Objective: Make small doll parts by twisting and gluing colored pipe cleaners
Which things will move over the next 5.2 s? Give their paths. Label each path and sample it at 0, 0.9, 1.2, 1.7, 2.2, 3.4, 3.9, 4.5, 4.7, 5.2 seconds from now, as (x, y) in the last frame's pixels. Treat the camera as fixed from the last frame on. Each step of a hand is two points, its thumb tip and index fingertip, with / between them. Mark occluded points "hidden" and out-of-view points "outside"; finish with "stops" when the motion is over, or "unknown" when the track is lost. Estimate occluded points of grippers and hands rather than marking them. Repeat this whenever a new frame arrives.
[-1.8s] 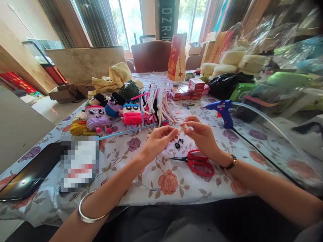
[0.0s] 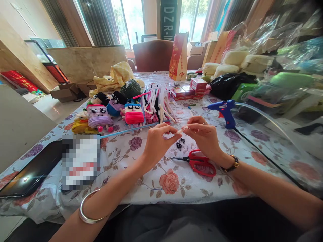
left hand: (182, 134)/(178, 136) (181, 134)/(178, 135) (182, 135)/(179, 135) (181, 135)/(179, 130) (182, 135)/(180, 133) (181, 135)/(180, 130) (184, 138)/(179, 124) (185, 138)/(177, 128) (186, 138)/(178, 128) (184, 138)/(176, 130)
right hand: (183, 130)/(183, 129) (179, 135)/(180, 129) (180, 134)/(179, 129) (180, 136)/(180, 134) (181, 134)/(182, 132) (181, 134)/(181, 131) (181, 132)/(180, 132) (179, 133)/(176, 135) (180, 131)/(179, 135) (181, 130)/(179, 133)

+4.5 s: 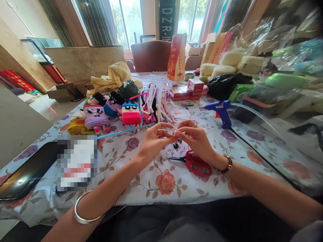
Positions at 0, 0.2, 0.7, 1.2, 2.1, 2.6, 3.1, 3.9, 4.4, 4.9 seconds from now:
folded cream pipe cleaner piece: (174, 134) (175, 134) (176, 134) (174, 134) (174, 132) (174, 134) (174, 134) (174, 137) (190, 118) (182, 124)
left hand: (181, 138)/(174, 129) (182, 138)/(175, 129) (180, 139)/(173, 131) (181, 140)/(173, 131) (180, 137)/(175, 130) (178, 134)/(178, 135) (177, 133)/(178, 134) (178, 133)/(175, 135) (170, 124)/(171, 124) (172, 128)/(169, 126)
right hand: (175, 133)/(173, 135) (177, 131)/(175, 135) (177, 131)/(176, 134) (175, 133)/(174, 135) (170, 144)/(171, 127) (171, 144)/(170, 128) (172, 144)/(171, 127) (171, 147)/(170, 130) (184, 124)/(187, 115) (176, 130)/(180, 120)

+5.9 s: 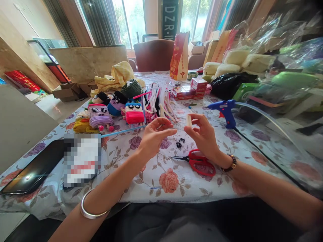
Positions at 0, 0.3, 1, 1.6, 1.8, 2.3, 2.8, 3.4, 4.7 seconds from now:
folded cream pipe cleaner piece: (189, 121) (189, 121) (188, 121) (186, 124) (184, 127) (179, 132) (177, 132) (177, 135) (142, 117)
left hand: (178, 131)/(169, 124) (179, 132)/(168, 124) (172, 130)/(167, 125) (179, 132)/(170, 125) (179, 132)/(172, 126) (176, 129)/(173, 127) (182, 132)/(174, 122) (181, 132)/(176, 123) (142, 112)/(137, 105)
right hand: (183, 128)/(186, 118) (183, 128)/(186, 118) (182, 129)/(186, 119) (181, 131)/(183, 120) (178, 136)/(180, 122) (175, 142)/(177, 127) (174, 142)/(174, 126) (174, 145)/(174, 129) (169, 134)/(168, 131)

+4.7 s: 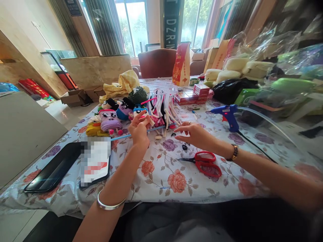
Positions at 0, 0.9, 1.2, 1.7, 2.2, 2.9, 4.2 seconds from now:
folded cream pipe cleaner piece: (150, 121) (152, 119) (158, 122) (173, 128) (173, 127) (176, 132) (174, 129)
folded cream pipe cleaner piece: (164, 133) (161, 130) (168, 126) (177, 125) (175, 126) (179, 133) (176, 128)
left hand: (151, 116)/(146, 110) (151, 114)/(148, 110) (160, 118)/(157, 115) (177, 130)/(172, 120) (178, 129)/(172, 121) (180, 130)/(178, 123) (181, 134)/(175, 122)
right hand: (176, 137)/(174, 134) (164, 132)/(164, 135) (170, 132)/(171, 132) (178, 132)/(174, 122) (177, 132)/(175, 127) (186, 132)/(178, 134) (177, 131)/(175, 130)

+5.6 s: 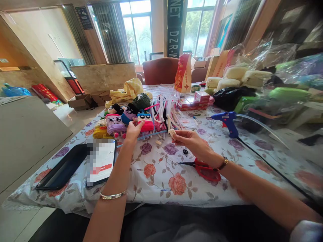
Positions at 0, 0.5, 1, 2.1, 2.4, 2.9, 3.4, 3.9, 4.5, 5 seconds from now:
blue, cream and pink pipe cleaner doll: (145, 123) (145, 109) (165, 116) (170, 119) (169, 121) (169, 122) (169, 120) stops
left hand: (144, 120)/(138, 121) (148, 116)/(137, 107) (167, 121)/(156, 105) (173, 127)/(155, 108) (162, 118)/(154, 109) (161, 118)/(155, 111) (174, 135)/(155, 107) (173, 131)/(152, 107) (173, 131)/(154, 106) (175, 135)/(152, 106)
right hand: (173, 136)/(170, 136) (172, 141)/(172, 139) (175, 137)/(177, 137) (174, 140)/(183, 143) (175, 141)/(182, 145) (173, 143)/(182, 146) (174, 140)/(188, 145) (174, 139)/(189, 145) (174, 138)/(182, 145) (175, 137)/(175, 142)

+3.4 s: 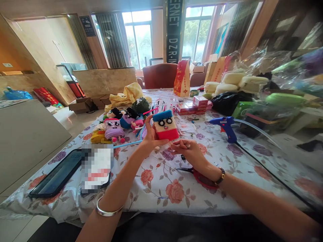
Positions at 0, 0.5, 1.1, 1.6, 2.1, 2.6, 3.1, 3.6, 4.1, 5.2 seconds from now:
folded cream pipe cleaner piece: (176, 141) (176, 140) (176, 140) (177, 139) (177, 140) (183, 136) (177, 135) (173, 135) (175, 137) (175, 139)
blue, cream and pink pipe cleaner doll: (166, 126) (164, 124) (166, 124) (165, 124) (166, 124) (163, 122) (162, 122) (158, 121) (162, 122) (166, 122)
left hand: (172, 140)/(153, 113) (170, 136)/(150, 112) (171, 137)/(152, 111) (173, 141)/(150, 112) (174, 143)/(151, 113) (173, 140)/(149, 111) (172, 139)/(147, 111) (170, 137)/(144, 111) (171, 140)/(147, 111) (171, 142)/(152, 109)
right hand: (172, 145)/(186, 151) (172, 145)/(187, 151) (172, 144)/(180, 151) (172, 143)/(173, 148) (172, 144)/(180, 151) (194, 130)/(185, 143) (179, 136)/(179, 141) (176, 139)/(174, 135) (177, 139)/(180, 137) (176, 140)/(182, 140)

